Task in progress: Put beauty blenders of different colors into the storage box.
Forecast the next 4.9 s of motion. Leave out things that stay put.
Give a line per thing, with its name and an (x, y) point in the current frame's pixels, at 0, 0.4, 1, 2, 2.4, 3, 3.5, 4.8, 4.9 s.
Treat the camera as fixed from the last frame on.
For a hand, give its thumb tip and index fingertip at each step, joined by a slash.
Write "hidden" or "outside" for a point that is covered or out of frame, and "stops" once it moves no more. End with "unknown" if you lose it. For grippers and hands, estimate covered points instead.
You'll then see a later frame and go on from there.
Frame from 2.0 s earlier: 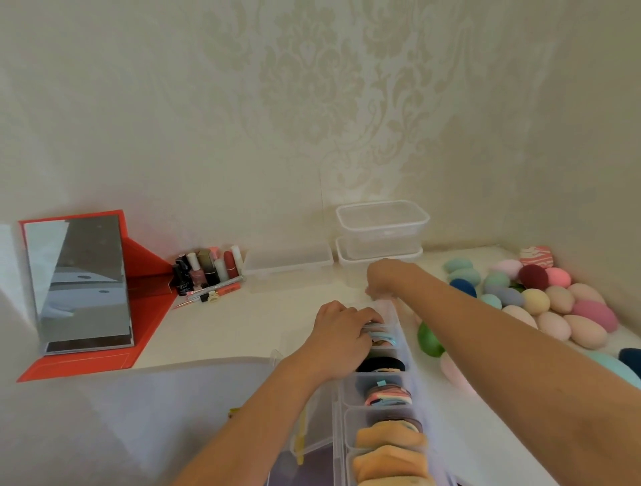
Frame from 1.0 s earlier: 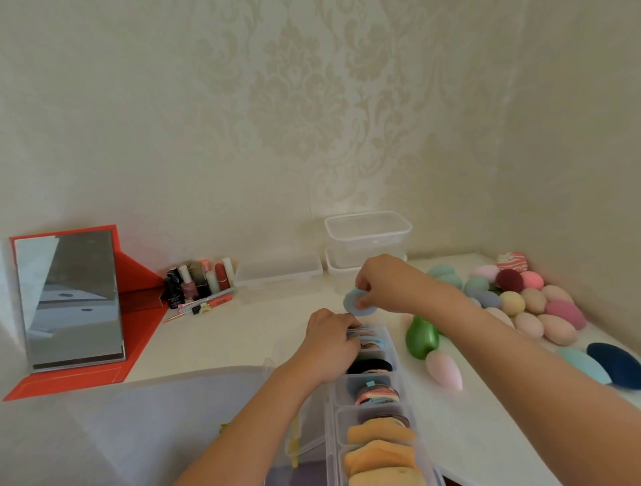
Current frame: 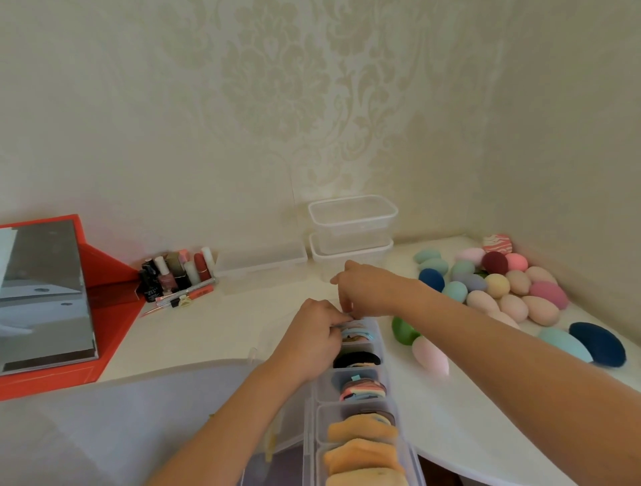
long clear storage box with yellow handle: (359, 391) (360, 390) (361, 388) (371, 365) (376, 363) (383, 368) (386, 370) (380, 381) (381, 380)
pink and white striped puff: (497, 243) (497, 243) hidden (493, 244) (492, 233) (391, 254) (368, 290) hidden hidden
left hand: (334, 324)/(360, 317) (338, 322)/(354, 309) (340, 322)/(356, 306) (346, 297)/(361, 299) (352, 298)/(363, 298) (360, 304)/(370, 300) (357, 300)/(366, 296) (355, 306)/(362, 297) (358, 306)/(365, 295)
right hand: (350, 306)/(349, 311) (352, 305)/(360, 314) (409, 252)/(394, 251) (507, 245)/(492, 229) (495, 240)/(503, 244) (391, 265)/(394, 264) (374, 281)/(388, 288) (377, 292)/(387, 302) (381, 297)/(387, 303)

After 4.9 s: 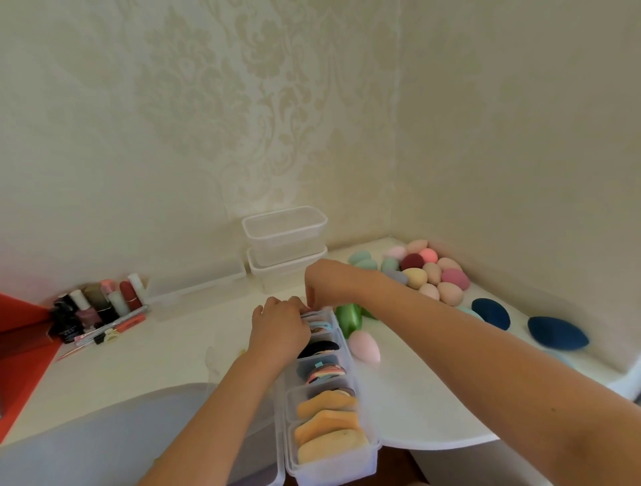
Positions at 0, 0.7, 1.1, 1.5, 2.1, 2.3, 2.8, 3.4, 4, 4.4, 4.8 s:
long clear storage box with yellow handle: (324, 379) (318, 379) (323, 387) stops
flat grey-blue teardrop puff: (557, 357) (545, 376) (539, 385) (492, 365) (399, 324) (333, 321) (320, 323) (318, 330) hidden hidden hidden
left hand: (296, 312)/(303, 301) (303, 311)/(306, 295) (323, 343)/(321, 321) (321, 350)/(322, 329) (330, 347)/(324, 323) (331, 347)/(326, 334) (332, 348)/(333, 332) (326, 345)/(330, 335) (324, 352)/(332, 345) (322, 352)/(330, 341) (324, 341)/(326, 329)
right hand: (316, 300)/(323, 305) (476, 317)/(475, 318) (530, 381)/(530, 366) (490, 363)/(502, 357) (377, 318)/(384, 307) (325, 319)/(331, 317) (317, 327)/(320, 322) (315, 334)/(311, 326) (310, 332)/(302, 328) (317, 334)/(298, 324) (314, 339)/(305, 328)

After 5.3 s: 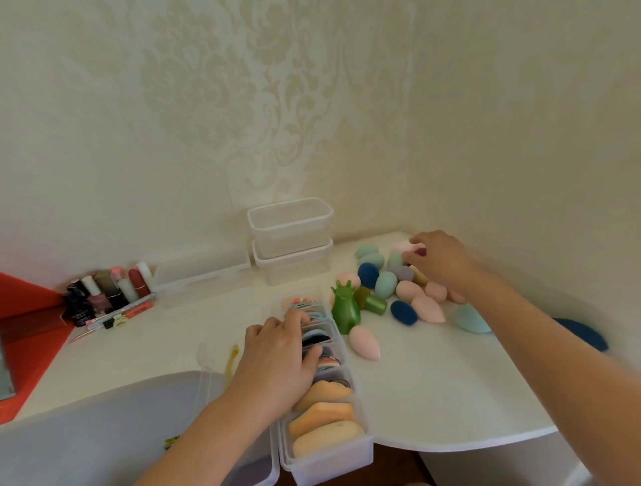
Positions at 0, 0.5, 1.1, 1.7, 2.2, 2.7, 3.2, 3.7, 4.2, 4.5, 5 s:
long clear storage box with yellow handle: (320, 377) (312, 351) (320, 348) (323, 345) (322, 342) (320, 338) (322, 341) (321, 349) (311, 361) (313, 361) (317, 353)
small green puff: hidden hidden hidden hidden hidden (414, 264) (411, 227) (343, 250) (292, 332) (297, 345) hidden
pile of colorful beauty blenders: (409, 281) (423, 266) (414, 265) (417, 265) (418, 271) stops
left hand: (321, 331)/(313, 312) (310, 316)/(312, 300) (318, 320)/(322, 304) (321, 319)/(329, 305) (320, 316)/(328, 302) (320, 313)/(326, 300) (320, 305)/(324, 307) (305, 325)/(312, 304) (271, 326)/(262, 304) (271, 325)/(260, 305) (233, 338)/(201, 327)
right hand: (404, 254)/(410, 243) (389, 285)/(400, 272) (395, 283)/(401, 264) (425, 276)/(426, 277) (417, 245)/(420, 257) (409, 251)/(420, 258) (411, 229)/(419, 226) (343, 253)/(335, 245) (292, 336)/(291, 325) (283, 327)/(296, 331) (340, 308)/(342, 316)

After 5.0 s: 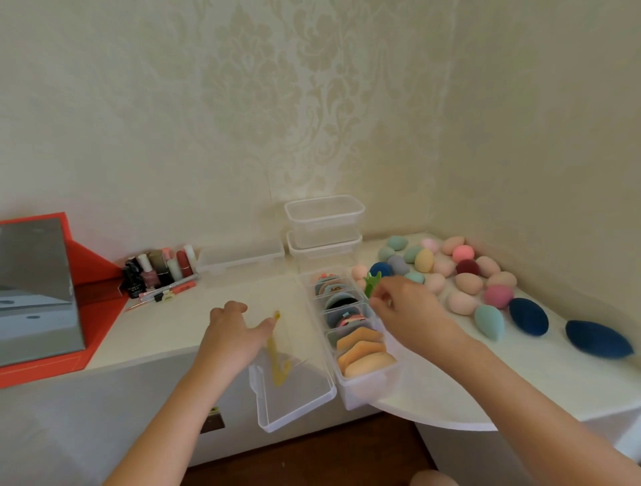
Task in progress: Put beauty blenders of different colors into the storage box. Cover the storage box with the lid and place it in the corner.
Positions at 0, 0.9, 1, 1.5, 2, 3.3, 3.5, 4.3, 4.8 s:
long clear storage box with yellow handle: (347, 336) (294, 318) (288, 319) (289, 324) (272, 305) (271, 300) (272, 301) (319, 174) (399, 154)
pile of colorful beauty blenders: (444, 273) (444, 273) (444, 273) (444, 273) (444, 273) (444, 273) (444, 273) (444, 273) (425, 273)
left hand: (273, 314)/(244, 304) (291, 278)/(295, 261) (297, 298)/(300, 273) (259, 367)/(255, 287) (230, 320)/(252, 271) (247, 318)/(240, 265) (249, 322)/(240, 270) (305, 198)/(269, 181) (386, 181)/(350, 140)
right hand: (372, 293)/(373, 302) (323, 356)/(303, 335) (314, 362)/(296, 340) (335, 309)/(313, 269) (313, 301)/(294, 273) (297, 308)/(273, 260) (303, 310)/(274, 262) (406, 227)/(413, 210) (376, 259)/(386, 238)

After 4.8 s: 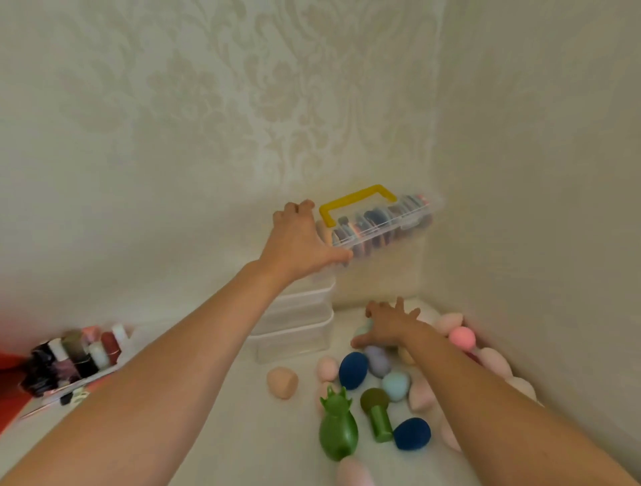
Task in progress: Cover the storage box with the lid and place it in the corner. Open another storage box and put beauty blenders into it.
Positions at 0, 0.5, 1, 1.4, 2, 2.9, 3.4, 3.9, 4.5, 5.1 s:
long clear storage box with yellow handle: (373, 222) (408, 253) (396, 238) (399, 270) (404, 272) (391, 276) (390, 301) (384, 303) stops
clear storage box with white-rimmed lid: (298, 293) (298, 293) (298, 293) (298, 293) (298, 293) (298, 293) (298, 293) (298, 293) (280, 298) (221, 326)
pile of colorful beauty blenders: (416, 361) (418, 364) (417, 361) (418, 363) (419, 364) (423, 370) (421, 372) (423, 372) (427, 400) (427, 400)
left hand: (355, 257)/(313, 202) (390, 269)/(359, 222) (385, 255)/(347, 217) (401, 271)/(371, 251) (395, 282)/(372, 233) (379, 297)/(352, 260) (370, 320)/(361, 289) (368, 281)/(365, 260) (270, 319)/(259, 289) (207, 329)/(188, 302)
right hand: (352, 343)/(368, 310) (360, 323)/(384, 311) (344, 327)/(356, 313) (373, 327)/(402, 313) (375, 329)/(426, 303) (381, 328)/(431, 318) (381, 327)/(428, 316) (386, 323)/(426, 315) (403, 328)/(405, 334) (416, 367)/(412, 361)

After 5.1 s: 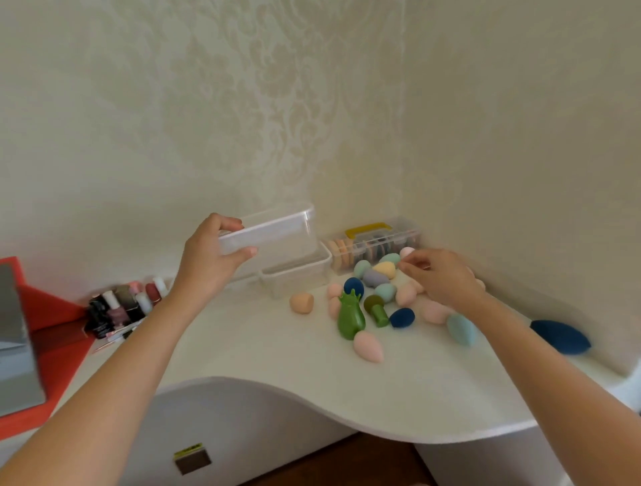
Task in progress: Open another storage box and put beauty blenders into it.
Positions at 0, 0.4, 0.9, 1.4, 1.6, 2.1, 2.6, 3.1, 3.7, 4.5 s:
clear storage box with white-rimmed lid: (268, 243) (268, 352) (289, 342) (290, 342) (289, 342) (290, 345) (280, 343) (288, 348) (296, 339) (299, 344)
pale pink teardrop beauty blender: (368, 347) hidden hidden hidden hidden hidden hidden hidden (371, 335) (277, 361)
left hand: (255, 249)/(241, 230) (251, 366)/(240, 346) (294, 384)/(279, 349) (294, 373)/(277, 348) (293, 372)/(276, 349) (292, 365)/(292, 352) (237, 256)/(226, 242) (224, 296)/(220, 287) (265, 336)/(244, 315) (266, 353)/(247, 321)
right hand: (402, 264)/(399, 264) (305, 380)/(302, 314) (311, 368)/(307, 332) (321, 367)/(306, 335) (323, 368)/(308, 338) (324, 365)/(321, 324) (331, 357)/(336, 344) (338, 351)/(342, 336) (359, 337)/(364, 325) (274, 360)/(263, 343)

